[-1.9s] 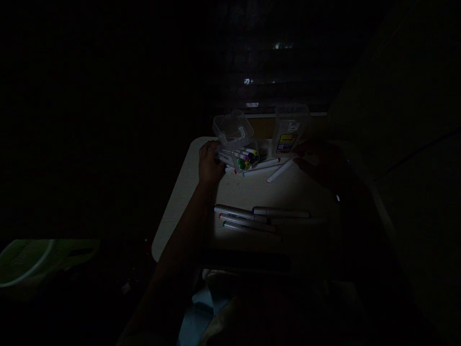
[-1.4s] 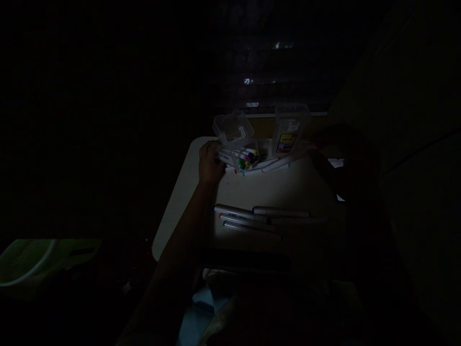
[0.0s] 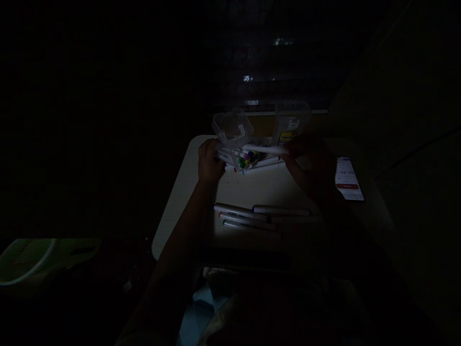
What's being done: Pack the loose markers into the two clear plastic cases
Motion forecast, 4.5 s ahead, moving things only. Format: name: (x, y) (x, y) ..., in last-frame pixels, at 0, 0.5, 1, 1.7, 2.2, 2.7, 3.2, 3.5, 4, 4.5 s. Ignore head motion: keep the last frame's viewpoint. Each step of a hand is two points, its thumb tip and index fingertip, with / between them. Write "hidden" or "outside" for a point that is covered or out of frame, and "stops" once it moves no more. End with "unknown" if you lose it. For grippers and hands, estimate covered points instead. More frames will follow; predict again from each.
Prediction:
white marker with pink cap: (267, 150) (266, 151) (264, 152) (263, 153) (263, 153) (262, 154) (248, 149) hidden hidden hidden
right hand: (284, 156)/(282, 152) (281, 158)/(276, 155) (276, 160)/(269, 157) (276, 160)/(268, 156) (274, 159)/(266, 154) (272, 161)/(264, 154) (273, 160)/(266, 157) (268, 180)/(263, 176) (260, 201)/(257, 194) (255, 208)/(256, 205)

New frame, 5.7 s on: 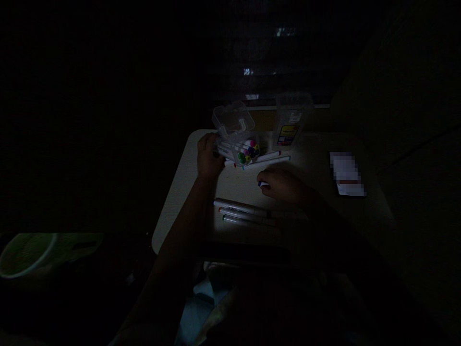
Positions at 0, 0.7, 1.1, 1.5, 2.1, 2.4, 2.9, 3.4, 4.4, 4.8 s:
white marker with dark blue cap: (267, 185) (289, 153) (289, 164) (291, 156) (294, 154) (293, 154) (290, 150) (279, 144) (263, 142) (259, 144)
right hand: (264, 186)/(258, 184) (284, 154)/(275, 141) (289, 152)/(284, 140) (305, 142)/(301, 127) (318, 136)/(316, 122) (316, 136)/(317, 121) (323, 135)/(324, 122) (302, 145)/(302, 134) (279, 156)/(272, 153) (273, 159)/(263, 154)

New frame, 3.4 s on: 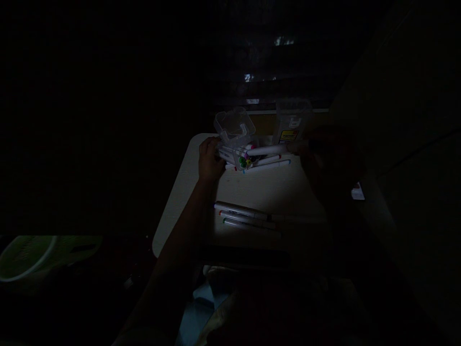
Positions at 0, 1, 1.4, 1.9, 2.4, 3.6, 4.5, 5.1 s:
white marker with dark blue cap: (278, 149) (263, 152) (259, 153) (250, 153) (246, 155) hidden hidden hidden
white marker with brown cap: (298, 218) (298, 218) (298, 218) (298, 218) (298, 218) (295, 218) (292, 167) (290, 155)
right hand: (301, 150)/(301, 139) (279, 160)/(272, 157) (273, 163)/(263, 158) (271, 165)/(260, 158) (276, 166)/(268, 163) (278, 212)/(277, 211) (279, 172)/(269, 164) (300, 157)/(297, 140)

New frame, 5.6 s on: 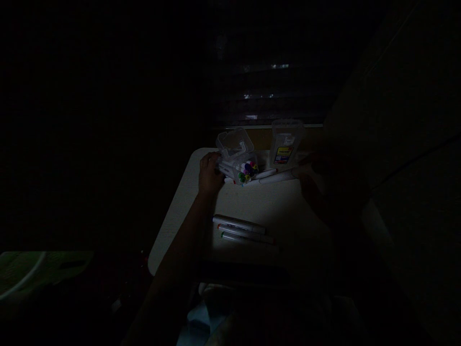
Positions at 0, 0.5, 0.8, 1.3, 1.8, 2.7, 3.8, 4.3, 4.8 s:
white marker with brown cap: (284, 176) (287, 174) (285, 170) (267, 172) (264, 171) (252, 173) (243, 168) hidden hidden
white marker with light blue cap: (256, 182) (256, 182) (256, 182) (256, 182) (256, 182) (256, 182) (256, 182) (269, 184) (278, 185)
right hand: (300, 174)/(300, 163) (303, 175)/(303, 163) (305, 171)/(307, 162) (279, 178)/(280, 168) (277, 176)/(275, 168) (266, 182)/(262, 176) (284, 181)/(277, 174) (286, 183)/(284, 180) (288, 175)/(282, 168)

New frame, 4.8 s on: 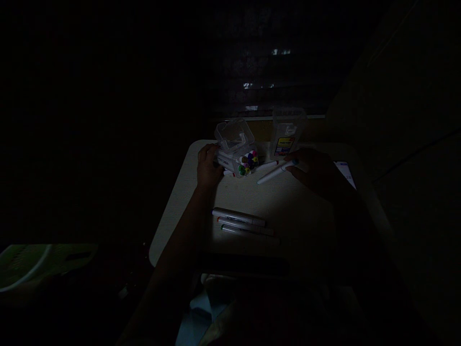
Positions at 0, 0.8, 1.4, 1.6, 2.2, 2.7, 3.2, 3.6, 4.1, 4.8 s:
clear plastic marker case with hinged lid: (236, 157) (236, 156) (235, 156) (235, 156) (235, 156) (235, 156) (235, 156) (233, 154) (226, 144) (224, 144)
white marker with light blue cap: (278, 172) (284, 169) (269, 161) (263, 164) (261, 164) (258, 162) (250, 166) (242, 162) hidden hidden
left hand: (224, 163)/(219, 146) (225, 163)/(219, 146) (227, 162)/(219, 146) (225, 162)/(219, 146) (225, 163)/(219, 146) (224, 163)/(219, 146) (225, 163)/(219, 146) (225, 163)/(217, 145) (228, 162)/(216, 145) (229, 163)/(225, 154)
right hand: (288, 167)/(283, 160) (296, 165)/(291, 153) (286, 164)/(283, 158) (276, 170)/(273, 161) (274, 170)/(269, 164) stops

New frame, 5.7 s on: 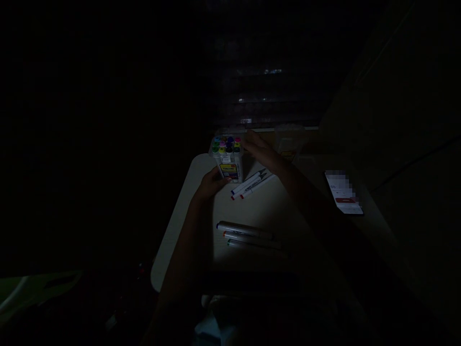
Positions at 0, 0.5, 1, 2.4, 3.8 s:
left hand: (233, 179)/(230, 168) (233, 181)/(231, 170) (234, 181)/(232, 170) (234, 181)/(230, 170) (222, 177)/(215, 175)
right hand: (239, 141)/(239, 131) (237, 142)/(240, 110) (231, 166)/(218, 143) (224, 152)/(216, 141) (280, 162)/(290, 140)

